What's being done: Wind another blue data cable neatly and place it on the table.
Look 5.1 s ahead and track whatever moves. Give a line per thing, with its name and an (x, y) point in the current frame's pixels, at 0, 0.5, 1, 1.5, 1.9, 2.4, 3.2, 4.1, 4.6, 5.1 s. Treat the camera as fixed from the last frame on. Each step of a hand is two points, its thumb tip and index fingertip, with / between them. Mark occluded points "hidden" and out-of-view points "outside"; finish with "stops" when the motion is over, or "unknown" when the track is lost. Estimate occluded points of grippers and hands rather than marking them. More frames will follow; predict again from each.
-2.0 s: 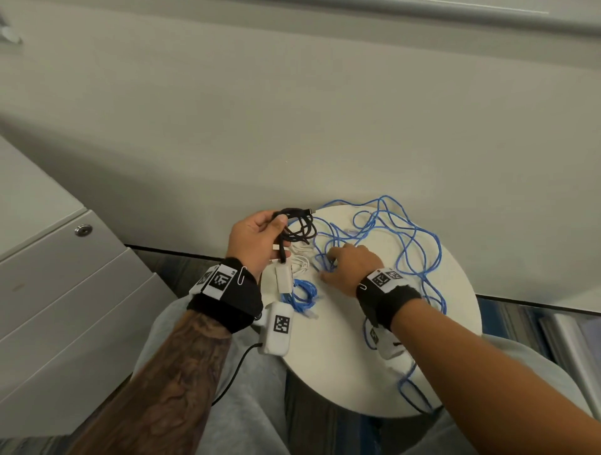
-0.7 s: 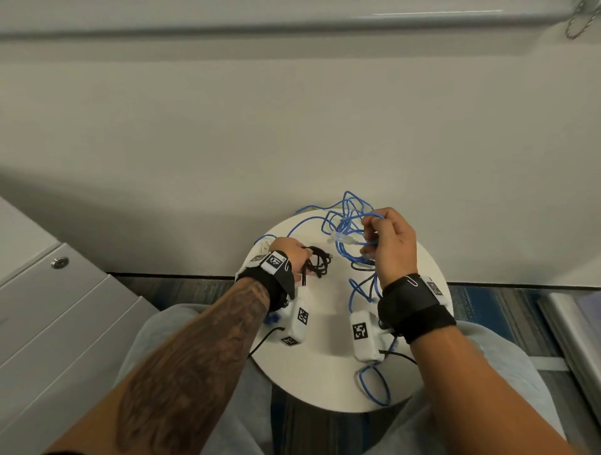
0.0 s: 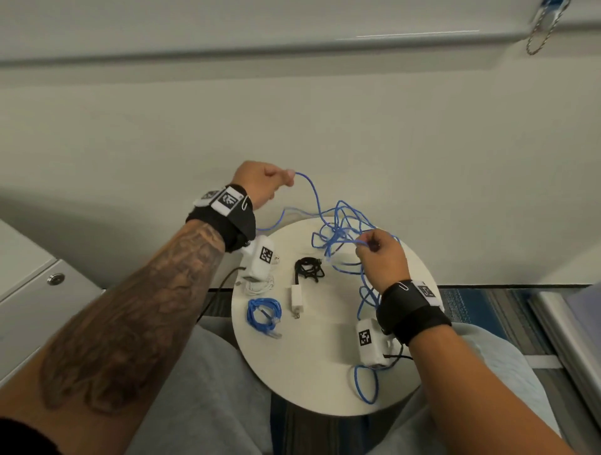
blue data cable: (336, 228) (319, 227) (324, 240) (340, 245) (331, 239) (338, 254) (346, 240) (313, 250) (321, 239) (278, 214)
blue data cable: (367, 296) (344, 374) stops
left hand: (292, 171)/(291, 183) (253, 60)/(261, 81) (315, 128)/(319, 147) (321, 130)/(333, 146) (286, 206)/(299, 185) (288, 210)/(306, 227) (324, 248)/(355, 242) (283, 224)/(298, 223) (315, 234)/(338, 249) (261, 168)/(271, 160)
right hand: (359, 245)/(357, 245) (325, 259)/(338, 239) (336, 187)/(343, 150) (378, 156)/(380, 165) (402, 137)/(410, 152) (411, 117)/(418, 140) (398, 157)/(405, 173) (325, 224)/(325, 230) (341, 179)/(336, 178) (299, 257)/(300, 270)

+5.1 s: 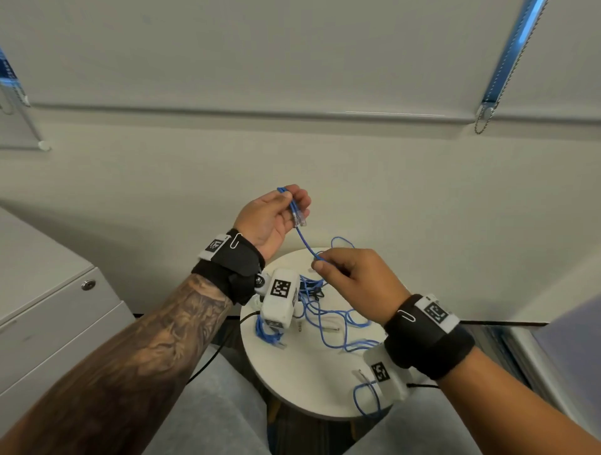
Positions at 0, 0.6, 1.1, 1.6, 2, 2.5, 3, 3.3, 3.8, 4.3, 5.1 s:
blue data cable: (302, 230) (325, 222) (299, 225) (331, 227) (321, 210) (296, 214) (329, 227) (316, 209) (292, 211) (326, 223) (262, 162)
left hand: (290, 197)/(299, 191) (322, 210)/(335, 215) (291, 203)/(302, 201) (331, 227)/(346, 233) (313, 192)/(325, 186) (298, 207)/(305, 203) (328, 214)/(345, 225) (308, 191)/(323, 190) (285, 196)/(297, 197) (323, 217)/(327, 235) (249, 139)/(263, 148)
right hand: (318, 261)/(317, 272) (343, 201)/(336, 209) (320, 261)/(327, 276) (347, 203)/(345, 201) (330, 228)/(318, 232) (324, 254)/(325, 269) (349, 199)/(340, 201) (327, 215)/(315, 218) (312, 255)/(311, 264) (335, 212)/(333, 221) (339, 285)/(349, 277)

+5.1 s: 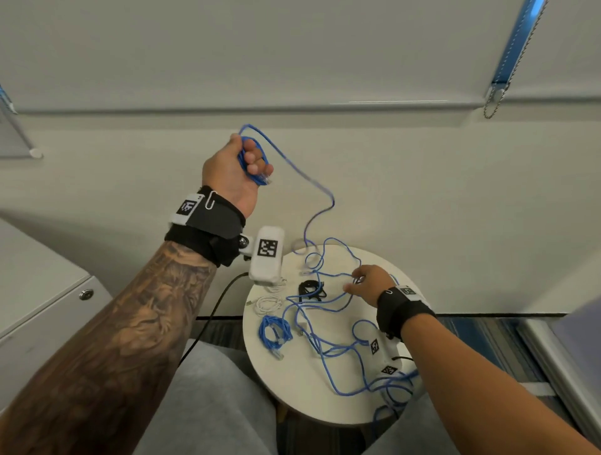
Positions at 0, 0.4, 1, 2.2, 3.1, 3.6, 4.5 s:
blue data cable: (254, 161) (274, 179) (280, 185) (284, 216) (325, 255) (303, 258) (315, 268)
left hand: (238, 138)/(253, 147) (266, 153)/(278, 168) (264, 170)/(276, 167) (271, 199)/(287, 193) (320, 243)/(320, 268) (300, 225)/(301, 252) (304, 243)/(304, 263)
right hand: (343, 286)/(354, 276) (346, 201)/(322, 220) (331, 217)/(330, 227) (308, 261)/(304, 271) (345, 219)/(351, 245) (339, 242)/(337, 250) (322, 270)/(328, 285)

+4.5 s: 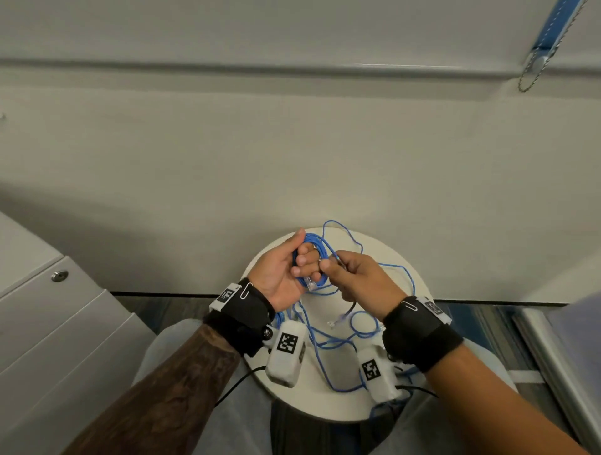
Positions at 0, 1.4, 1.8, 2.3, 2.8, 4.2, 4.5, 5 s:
blue data cable: (315, 259) (321, 292) (319, 290) (320, 289) (332, 304) (324, 299) (324, 304) (322, 296)
left hand: (303, 230)/(303, 253) (310, 264)/(310, 282) (306, 262)/(307, 281) (308, 265)/(322, 288) (336, 288)/(337, 290) (331, 282)/(330, 291) (336, 286)/(331, 297) (324, 282)/(333, 280)
right hand: (322, 261)/(328, 278) (352, 261)/(343, 256) (345, 265)/(336, 259) (309, 286)/(321, 270) (332, 264)/(338, 281) (336, 268)/(329, 265) (368, 239)/(358, 250) (389, 228)/(380, 239)

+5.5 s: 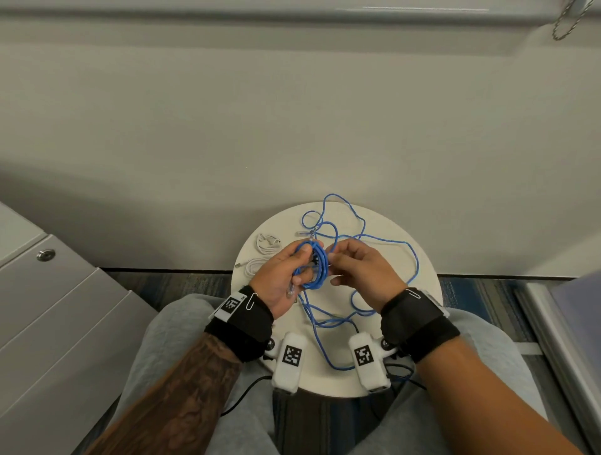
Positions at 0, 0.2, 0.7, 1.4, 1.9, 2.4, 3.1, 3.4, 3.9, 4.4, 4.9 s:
blue data cable: (313, 265) (317, 269) (319, 270) (315, 271) (323, 279) (321, 280) (320, 269) (320, 273) (324, 271) (315, 260) (317, 266)
left hand: (308, 247)/(320, 245) (312, 251)/(325, 247) (316, 251)/(326, 247) (319, 254)/(325, 251) (322, 255)/(334, 253) (328, 258)/(332, 263) (317, 255)/(325, 247) (319, 259)/(326, 249) (324, 260)/(334, 247) (311, 243)/(313, 240) (310, 251)/(315, 244)
right hand: (330, 257)/(328, 255) (331, 257)/(322, 248) (322, 241)/(326, 253) (327, 243)/(326, 260) (352, 234)/(348, 235) (357, 227)/(355, 226) (333, 259)/(323, 259) (318, 259)/(316, 273) (314, 276)/(311, 274) (328, 247)/(333, 254) (337, 247)/(337, 252)

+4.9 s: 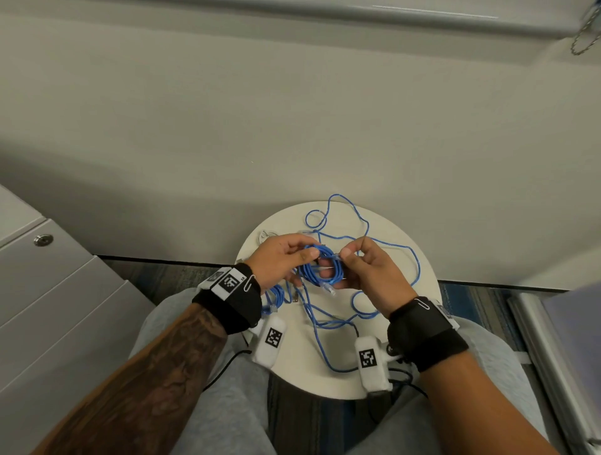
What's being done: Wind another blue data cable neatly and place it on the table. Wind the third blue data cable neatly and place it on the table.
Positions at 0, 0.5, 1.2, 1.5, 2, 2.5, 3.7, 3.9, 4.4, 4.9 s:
blue data cable: (321, 266) (287, 225) (282, 213) (298, 215) hidden hidden hidden hidden hidden (306, 253)
blue data cable: (342, 314) (338, 300) (337, 281) (345, 254) (362, 240) (380, 239) (377, 283) (372, 276) (389, 192) (388, 194)
left hand: (315, 251)/(320, 244) (282, 211)/(281, 206) (274, 198)/(275, 197) (296, 202)/(292, 201) (344, 223)/(348, 213) (377, 124)/(374, 136) (340, 200)/(346, 209) (356, 201)/(360, 214) (339, 253)/(331, 251) (267, 224)/(277, 225)
right hand: (343, 249)/(343, 254) (329, 207)/(329, 201) (338, 208)/(334, 203) (375, 200)/(366, 193) (396, 180)/(390, 169) (361, 202)/(364, 180) (418, 178)/(445, 201) (357, 200)/(356, 200) (448, 132)/(445, 160) (425, 181)/(430, 205)

